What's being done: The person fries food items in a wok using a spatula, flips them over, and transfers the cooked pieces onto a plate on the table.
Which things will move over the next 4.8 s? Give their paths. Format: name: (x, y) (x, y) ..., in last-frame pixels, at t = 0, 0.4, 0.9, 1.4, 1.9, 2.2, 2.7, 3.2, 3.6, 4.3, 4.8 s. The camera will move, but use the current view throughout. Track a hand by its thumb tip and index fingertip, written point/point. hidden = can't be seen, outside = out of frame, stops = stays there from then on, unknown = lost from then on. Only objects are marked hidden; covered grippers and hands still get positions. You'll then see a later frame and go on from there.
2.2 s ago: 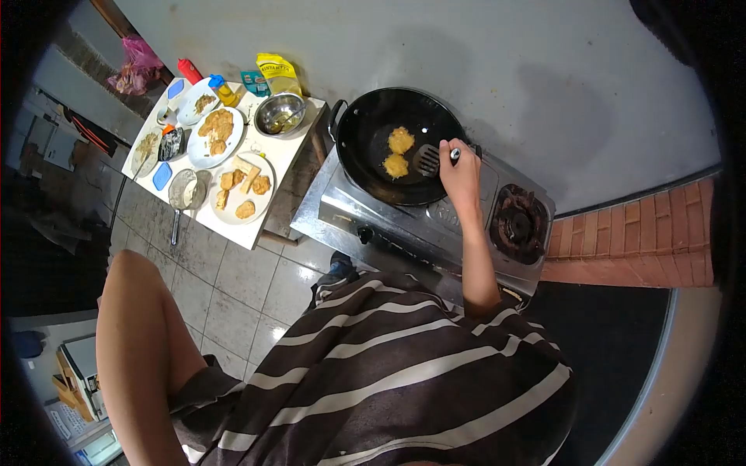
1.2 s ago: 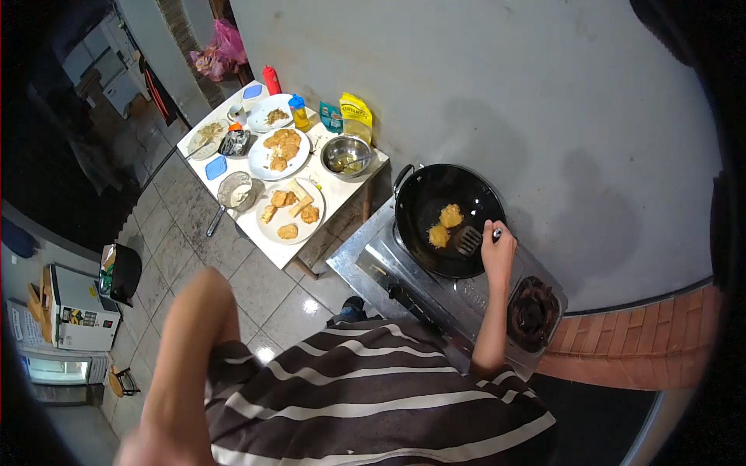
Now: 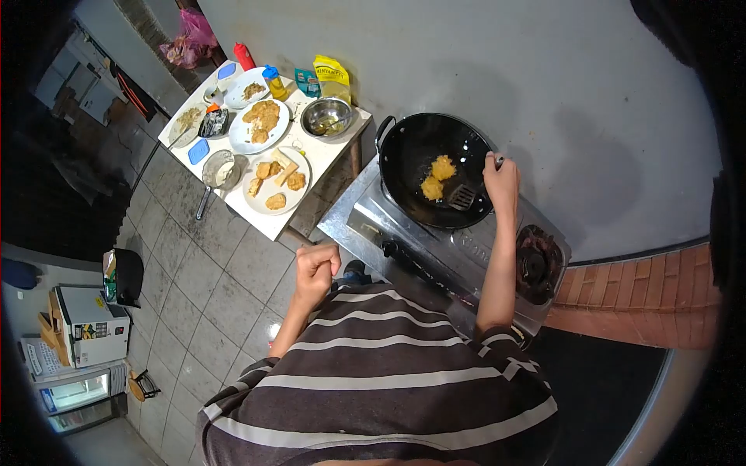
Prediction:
metal slotted spatula: (472, 191) (471, 191) (461, 183) (453, 189) (455, 188) stops
round golden fritter: (431, 188) (429, 184) (426, 182) (423, 185) (421, 179) stops
right hand: (493, 152)/(495, 169) (491, 148)/(494, 166) (468, 165)/(473, 176) (462, 171)/(463, 182) (464, 169)/(465, 183) (466, 169)/(467, 182) (467, 167)/(468, 184) (470, 158)/(473, 178) stops

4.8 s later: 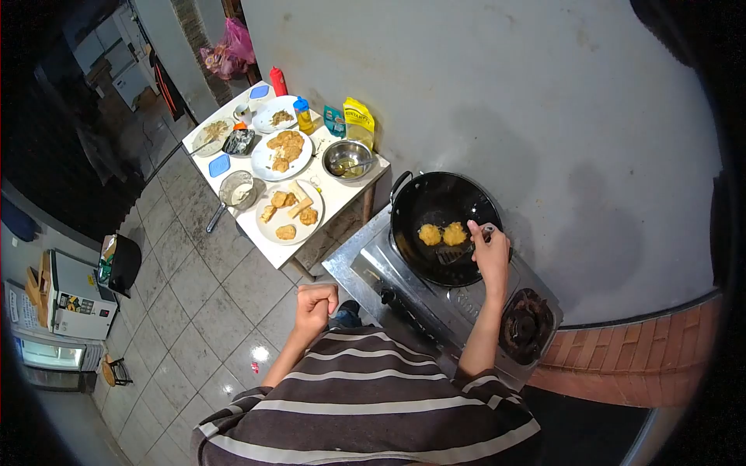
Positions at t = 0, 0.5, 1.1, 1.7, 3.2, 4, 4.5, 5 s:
metal slotted spatula: (463, 250) (464, 253) (460, 250) (460, 252) (450, 259) (456, 265) stops
left hand: (327, 302)/(328, 310) (325, 306)/(327, 313) (321, 305)/(321, 311) (322, 303)/(321, 309) (300, 393)/(303, 397) (310, 398)/(313, 402) unknown
right hand: (473, 221)/(478, 242) (473, 223)/(480, 241) (472, 224)/(474, 242) (471, 228)/(475, 244) (477, 238)/(473, 250) (468, 255)/(471, 259) (469, 248)/(472, 254) (471, 248)/(474, 254)

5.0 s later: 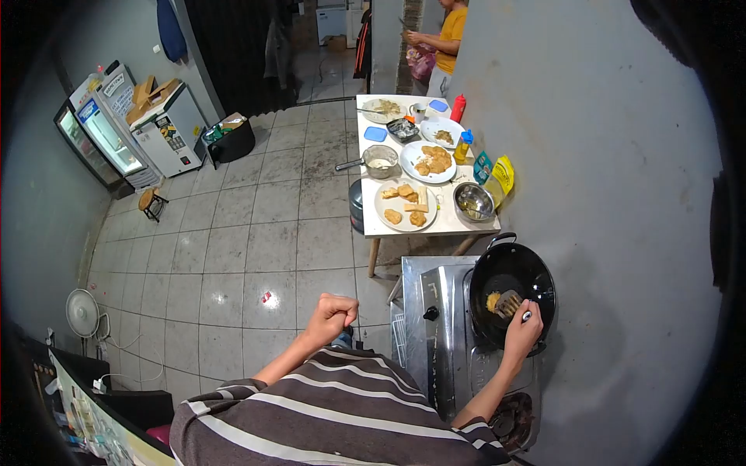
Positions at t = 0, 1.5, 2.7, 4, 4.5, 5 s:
metal slotted spatula: (513, 306) (528, 323) (520, 312) (536, 309) (523, 313) (520, 302)
ragged golden fritter: (511, 303) (511, 303) (511, 303) (518, 297) (518, 293) (522, 289)
round golden fritter: (493, 302) (493, 302) (499, 295) (511, 277) (512, 278) (516, 273)
left hand: (344, 318)/(343, 320) (399, 328)/(401, 333) (436, 264)/(435, 268) (447, 259)/(445, 264) (457, 256)/(454, 261) (460, 254)/(456, 259)
right hand: (529, 301)/(527, 309) (546, 323)/(538, 332) (555, 307)/(541, 316) (562, 294)/(554, 306) (557, 301)/(546, 313) (555, 305)/(541, 312)

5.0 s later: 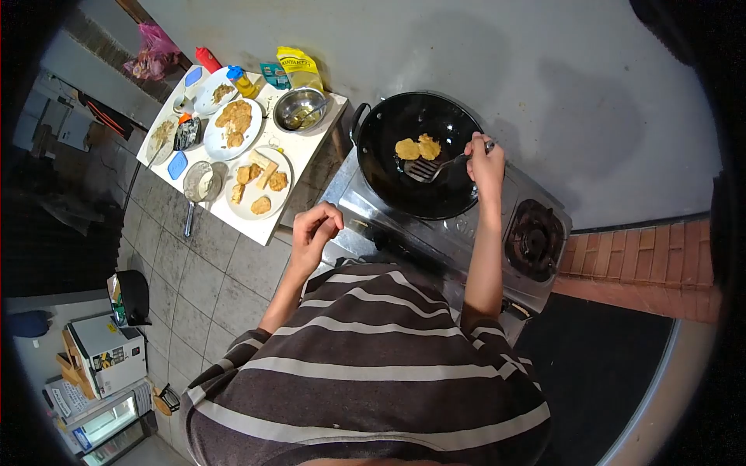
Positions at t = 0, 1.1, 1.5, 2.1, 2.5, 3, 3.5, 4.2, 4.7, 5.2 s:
metal slotted spatula: (441, 167) (431, 157) (444, 181) (454, 162) (443, 156) (434, 146) (453, 167) (446, 179) (448, 187) (447, 190)
ragged golden fritter: (428, 147) (415, 136) (426, 159) (426, 159) (431, 170) (431, 168) (427, 159) (422, 165) stops
round golden fritter: (407, 149) (394, 141) (410, 162) (410, 162) (410, 162) (410, 162) (415, 177) (412, 175) stops
left hand: (335, 220)/(339, 228) (322, 228)/(327, 236) (328, 228)/(332, 235) (330, 233)/(334, 239) (324, 238)/(328, 244) (326, 239)/(331, 247) (334, 242)/(339, 247) (325, 249)/(329, 255) (334, 247)/(338, 255) (339, 245)/(343, 250)
right hand: (478, 133)/(471, 154) (460, 136)/(454, 153) (479, 147)/(473, 168) (481, 136)/(478, 157) (454, 131)/(461, 145) (440, 139)/(446, 145) (465, 160)/(472, 171) (480, 160)/(472, 177) (476, 187)/(468, 201) (472, 216)/(463, 225)

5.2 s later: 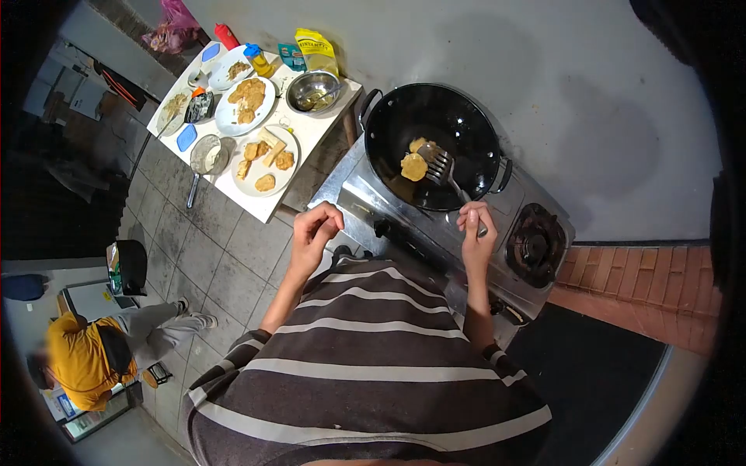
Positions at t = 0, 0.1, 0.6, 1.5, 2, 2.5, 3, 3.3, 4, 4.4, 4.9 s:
metal slotted spatula: (451, 181) (451, 182) (445, 187) (450, 186) (467, 174) (487, 157) (456, 168) (454, 174) (446, 166) (440, 152) (463, 147)
ragged golden fritter: (421, 147) (421, 147) (421, 147) (421, 147) (453, 152) (478, 157) (459, 147) (461, 149) (458, 139) (445, 124) (440, 113)
round golden fritter: (414, 167) (414, 168) (417, 172) (418, 167) (428, 160) (441, 158) (433, 154) (435, 154) (434, 146) (425, 131) (421, 127)
left hand: (336, 223)/(339, 228) (338, 222)/(341, 227) (350, 221)/(353, 228) (350, 208)/(354, 216) (348, 218)/(352, 228) (372, 212)/(374, 221) (357, 183)/(356, 191) (366, 186)/(365, 193) (385, 165)/(379, 177) (368, 145)/(359, 158) (352, 133)/(347, 147)
right hand: (473, 209)/(464, 217) (474, 214)/(464, 221) (446, 237)/(448, 240) (438, 241)/(441, 242) (480, 194)/(480, 199) (488, 135)/(493, 151) (465, 148)/(470, 162) (462, 151)/(467, 165) (440, 168)/(446, 173) (449, 152)/(453, 161) (473, 151)/(476, 160)

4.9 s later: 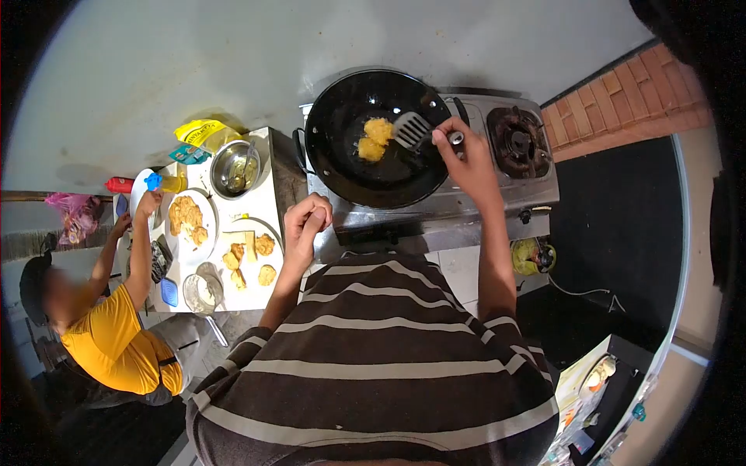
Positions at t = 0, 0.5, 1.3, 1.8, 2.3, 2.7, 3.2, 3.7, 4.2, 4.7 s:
metal slotted spatula: (424, 135) (405, 150) (407, 144) (404, 152) (416, 137) (409, 157) (406, 155) (428, 142) (439, 158) (436, 157)
left hand: (324, 208)/(328, 221) (323, 205)/(328, 218) (326, 206)/(331, 217) (324, 211)/(330, 222) (324, 225)/(330, 234) (328, 234)/(335, 244) (329, 235)/(335, 245) (323, 237)/(329, 248) (381, 271)/(388, 279) (388, 278)/(394, 285)
right hand: (437, 133)/(443, 138) (432, 151)/(430, 157) (431, 152)/(431, 157) (425, 159)/(426, 166) (441, 147)/(443, 154) (435, 157)/(435, 165) (431, 155)/(431, 166) (452, 151)/(449, 160) (463, 163)/(460, 171) (460, 159)/(457, 166)

